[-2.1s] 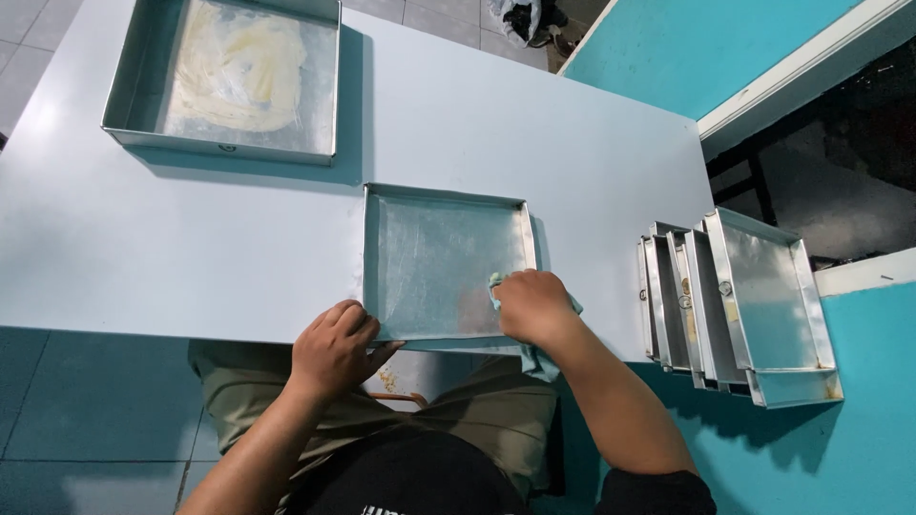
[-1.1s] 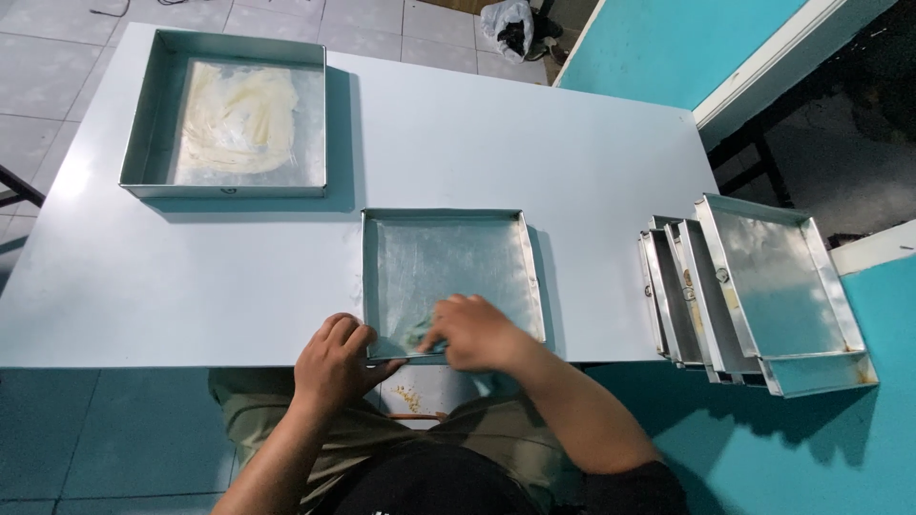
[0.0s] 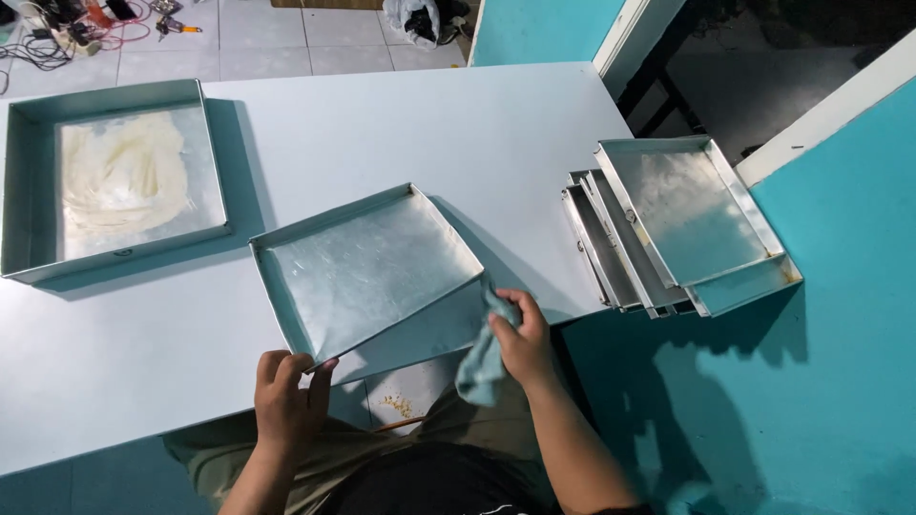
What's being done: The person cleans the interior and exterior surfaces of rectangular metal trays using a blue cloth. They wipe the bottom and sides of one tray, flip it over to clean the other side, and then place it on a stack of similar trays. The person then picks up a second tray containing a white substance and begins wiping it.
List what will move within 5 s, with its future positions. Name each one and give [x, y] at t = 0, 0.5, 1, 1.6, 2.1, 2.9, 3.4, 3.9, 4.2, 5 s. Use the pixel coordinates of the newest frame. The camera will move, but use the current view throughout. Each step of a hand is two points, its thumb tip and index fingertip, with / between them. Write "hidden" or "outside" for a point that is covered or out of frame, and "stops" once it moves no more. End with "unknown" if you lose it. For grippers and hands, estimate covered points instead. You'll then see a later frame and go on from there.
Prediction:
shallow metal tray: [368, 272] [361, 255] [376, 271] [465, 215] [749, 121] [725, 190] [697, 206] [699, 202] [708, 198] [708, 203]
blue cloth: [485, 351] [455, 321] [462, 307] stops
left hand: [329, 363]/[311, 365] [328, 357]/[310, 360] [336, 368]/[317, 371] [340, 385]/[305, 350] [350, 376]/[316, 342] [352, 378]/[320, 346] [355, 378]/[324, 345] stops
right hand: [495, 315]/[497, 296] [431, 307]/[451, 277] [411, 312]/[401, 339] [543, 285]/[523, 313] [794, 225]/[789, 229] [811, 131]/[811, 143] [742, 136]/[754, 129] [679, 264]/[708, 258] [696, 259]/[704, 259] [709, 266]/[704, 270]

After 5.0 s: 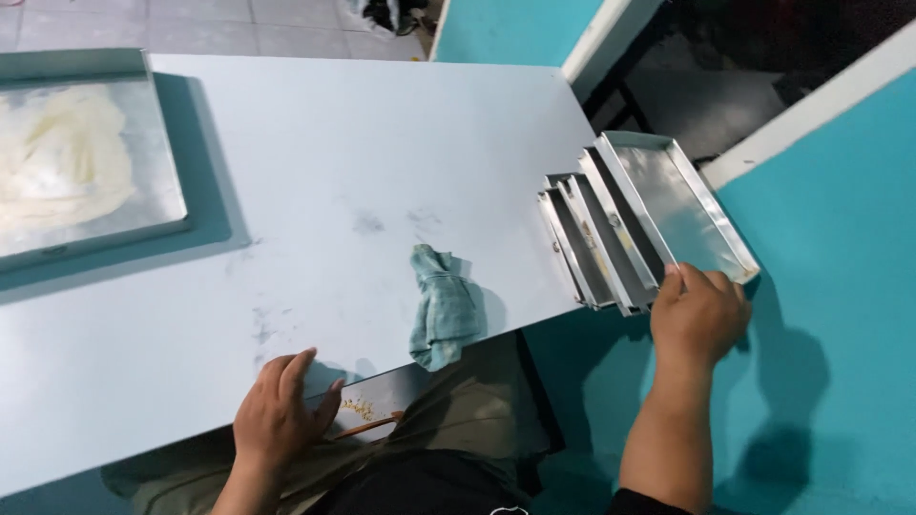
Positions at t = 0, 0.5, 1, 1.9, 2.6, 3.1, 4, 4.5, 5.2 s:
blue cloth: [444, 308] [444, 308] [444, 308] [433, 288] [431, 290] [431, 290] [486, 270] [482, 277] [444, 287]
deep metal tray with white smear: [64, 154] [64, 154] [64, 154] [64, 154] [42, 168] [152, 201] [322, 283] [319, 282] [311, 279]
left hand: [340, 382]/[308, 351] [341, 377]/[309, 349] [341, 379]/[311, 349] [308, 345]/[268, 316] [221, 242]/[191, 221] [247, 301]/[247, 283] [262, 417]/[253, 403] [359, 382]/[338, 365] [359, 361]/[336, 370]
right hand: [677, 267]/[673, 271] [678, 273]/[677, 267] [683, 270]/[696, 255] [400, 315]/[409, 269] [404, 317]/[407, 275] [407, 312]/[410, 273] [471, 285]/[484, 246] [471, 283]/[480, 265] [424, 323]/[412, 304]

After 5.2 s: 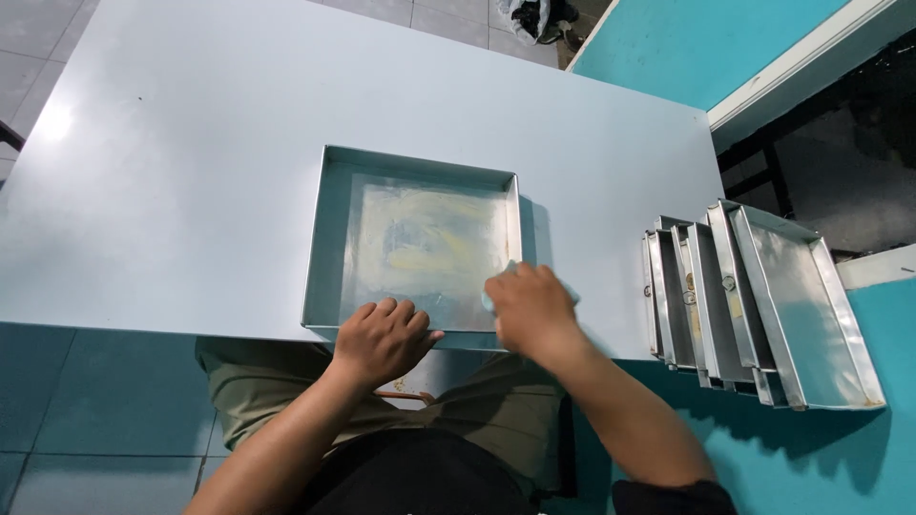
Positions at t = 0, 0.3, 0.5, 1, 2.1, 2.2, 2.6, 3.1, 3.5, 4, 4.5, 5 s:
blue cloth: [527, 292] [515, 276] [519, 237] [515, 205] [524, 299] [523, 303] [522, 285] [521, 219] [520, 230] [514, 294] [518, 315] [507, 266]
right hand: [500, 318]/[496, 297] [491, 275]/[497, 285] [490, 237]/[492, 243] [495, 195]/[490, 195] [497, 310]/[494, 308] [499, 312]/[492, 306] [498, 284]/[495, 281] [497, 207]/[492, 205] [503, 210]/[498, 208] [491, 266]/[493, 257] [495, 307]/[495, 301] [493, 237]/[498, 231]

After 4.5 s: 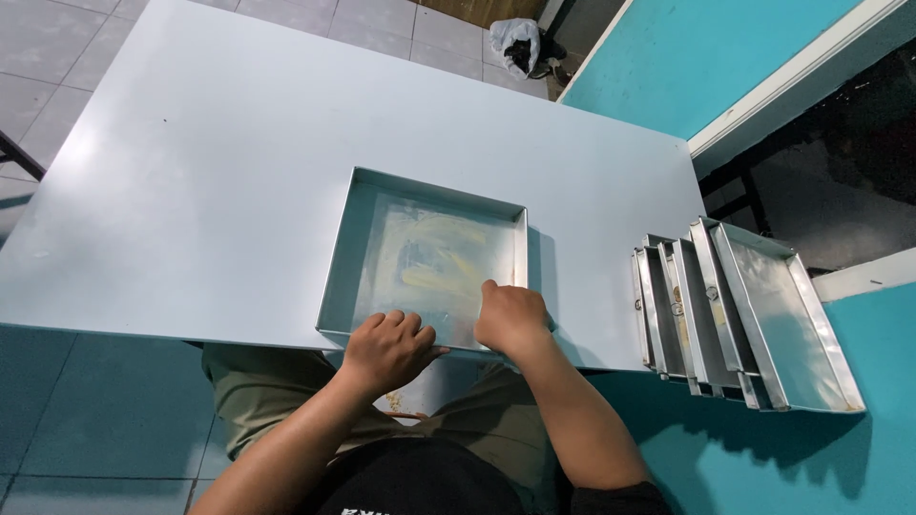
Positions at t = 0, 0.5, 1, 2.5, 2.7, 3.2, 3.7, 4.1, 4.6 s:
blue cloth: [515, 326] [504, 281] [502, 246] [491, 281] [492, 247] [497, 270] [491, 311] [499, 258] [497, 298]
right hand: [493, 318]/[494, 313] [491, 254]/[495, 248] [495, 224]/[491, 217] [498, 280]/[492, 245] [500, 247]/[493, 214] [497, 281]/[500, 245] [497, 319]/[496, 296] [505, 254]/[497, 234] [508, 298]/[498, 273]

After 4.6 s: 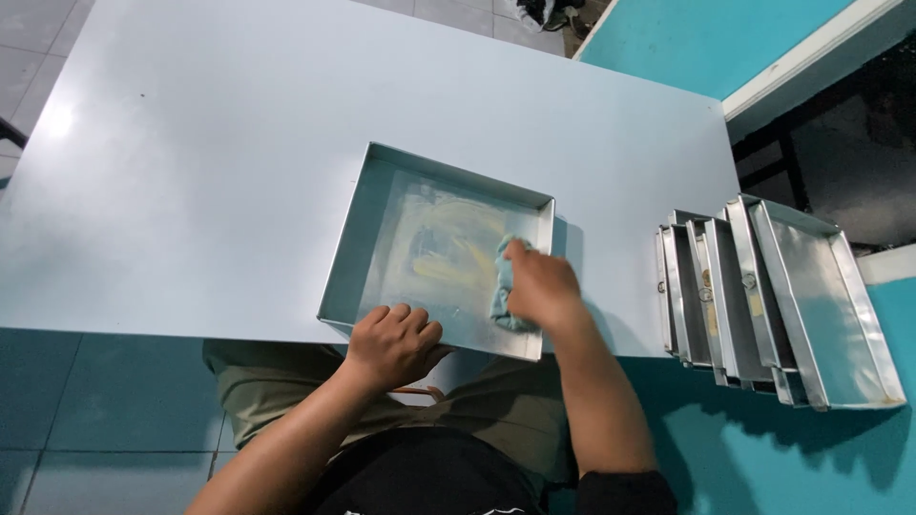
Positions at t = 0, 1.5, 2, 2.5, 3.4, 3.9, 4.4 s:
blue cloth: [510, 286] [510, 306] [520, 246] [506, 313] [514, 284] [516, 260] [516, 270]
left hand: [444, 342]/[421, 340] [449, 345]/[427, 343] [448, 344]/[426, 343] [450, 350]/[426, 345] [453, 340]/[432, 346] [456, 339]/[432, 343] [472, 344]/[433, 341]
right hand: [521, 287]/[510, 259] [520, 325]/[512, 296] [522, 243]/[518, 217] [516, 338]/[509, 303] [515, 298]/[516, 264] [518, 261]/[519, 235] [518, 276]/[519, 243]

